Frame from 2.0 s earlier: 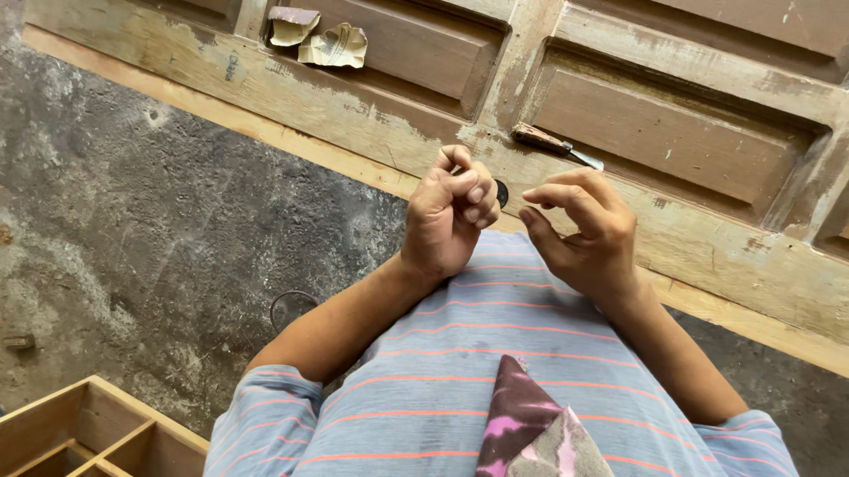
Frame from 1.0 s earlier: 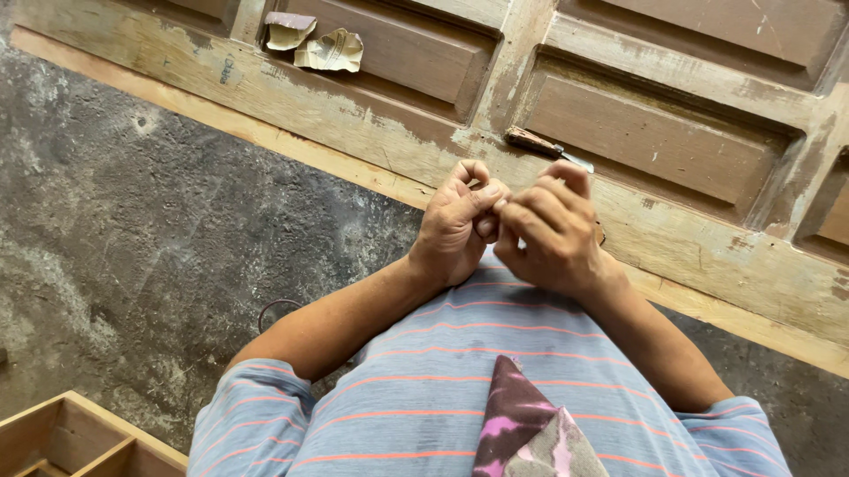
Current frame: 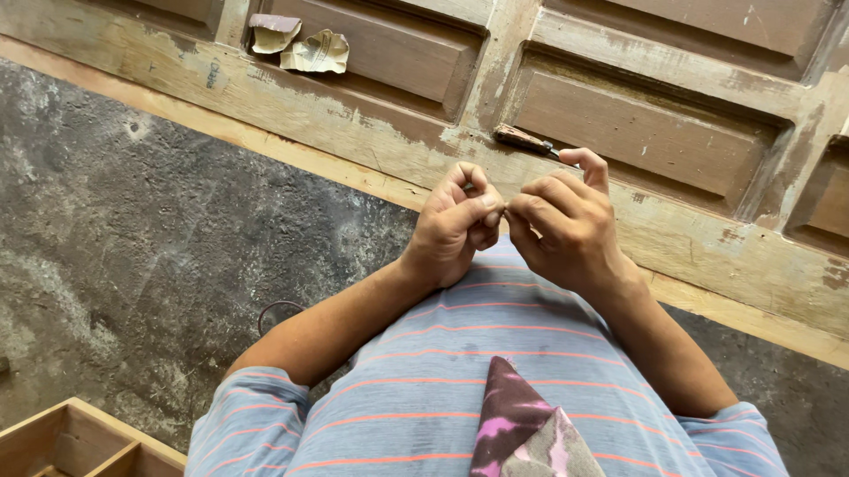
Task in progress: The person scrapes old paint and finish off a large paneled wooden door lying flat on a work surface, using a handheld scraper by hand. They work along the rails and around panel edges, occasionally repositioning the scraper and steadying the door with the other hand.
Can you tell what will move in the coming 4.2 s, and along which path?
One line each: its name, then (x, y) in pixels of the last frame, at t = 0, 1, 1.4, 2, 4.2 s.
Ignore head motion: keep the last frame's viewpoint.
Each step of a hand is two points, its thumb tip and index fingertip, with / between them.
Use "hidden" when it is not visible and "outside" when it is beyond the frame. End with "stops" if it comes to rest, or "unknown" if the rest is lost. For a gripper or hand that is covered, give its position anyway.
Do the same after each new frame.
wooden-handled metal scraper: (536, 144) (536, 144) (536, 144) (536, 144) (558, 45)
left hand: (491, 196)/(479, 186) (488, 196)/(483, 186) (477, 182)/(469, 176) (498, 194)/(488, 183) (431, 95)/(415, 62)
right hand: (510, 206)/(513, 210) (492, 207)/(511, 197) (510, 196)/(517, 189) (514, 205)/(516, 206) (516, 37)/(521, 49)

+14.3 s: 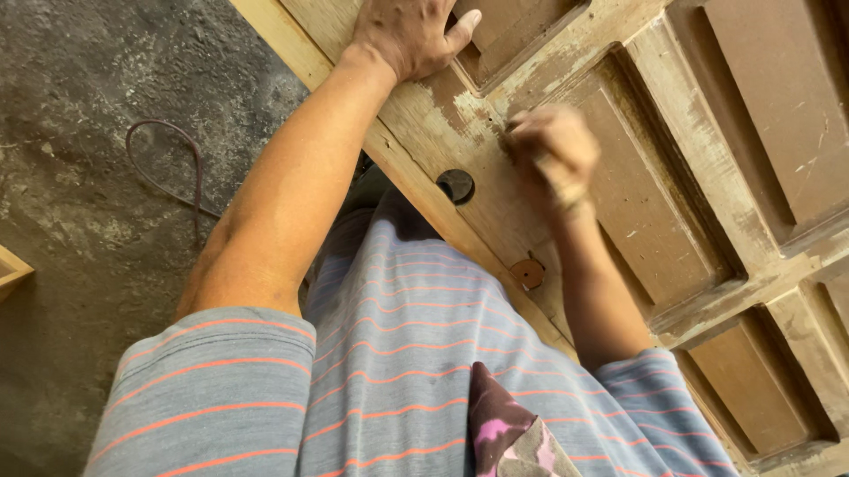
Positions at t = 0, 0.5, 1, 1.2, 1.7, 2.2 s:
wooden-handled metal scraper: (547, 164) (557, 147) (623, 177) (582, 211) (586, 191) (595, 192)
right hand: (534, 122)/(532, 124) (510, 132)/(518, 134) (584, 151)/(598, 150) (551, 182)/(560, 179) (559, 166)/(565, 168) (563, 166)/(571, 170)

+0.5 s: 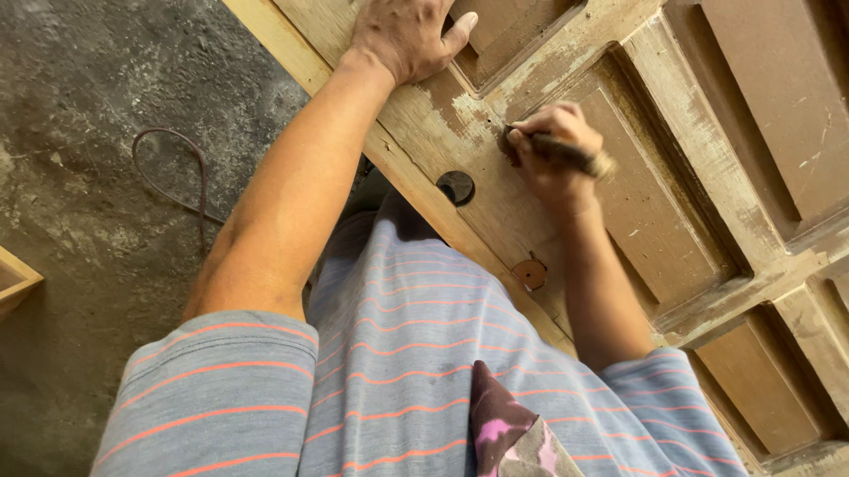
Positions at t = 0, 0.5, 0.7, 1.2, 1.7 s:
wooden-handled metal scraper: (557, 147) (625, 176) (584, 211) (587, 191) (597, 191)
right hand: (510, 133)/(518, 134) (585, 151)/(599, 149) (553, 182)/(561, 179) (560, 166)/(566, 168) (564, 166)/(573, 169)

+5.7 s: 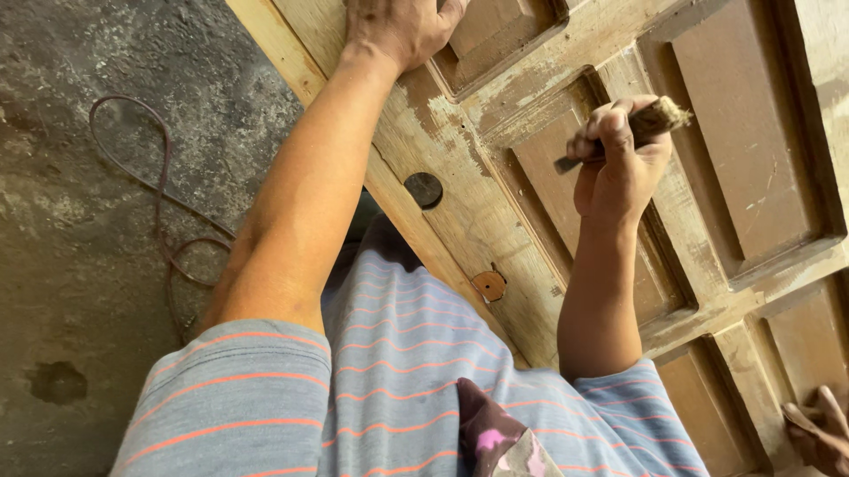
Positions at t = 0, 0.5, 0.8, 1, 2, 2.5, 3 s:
wooden-handled metal scraper: (624, 134) (628, 197) (622, 288) (596, 310) (571, 297) (528, 254) (543, 278)
right hand: (621, 114)/(619, 119) (615, 174)/(630, 177) (616, 272)/(624, 268) (585, 290)/(601, 290) (558, 277)/(562, 276) (525, 230)/(529, 235) (547, 257)/(552, 263)

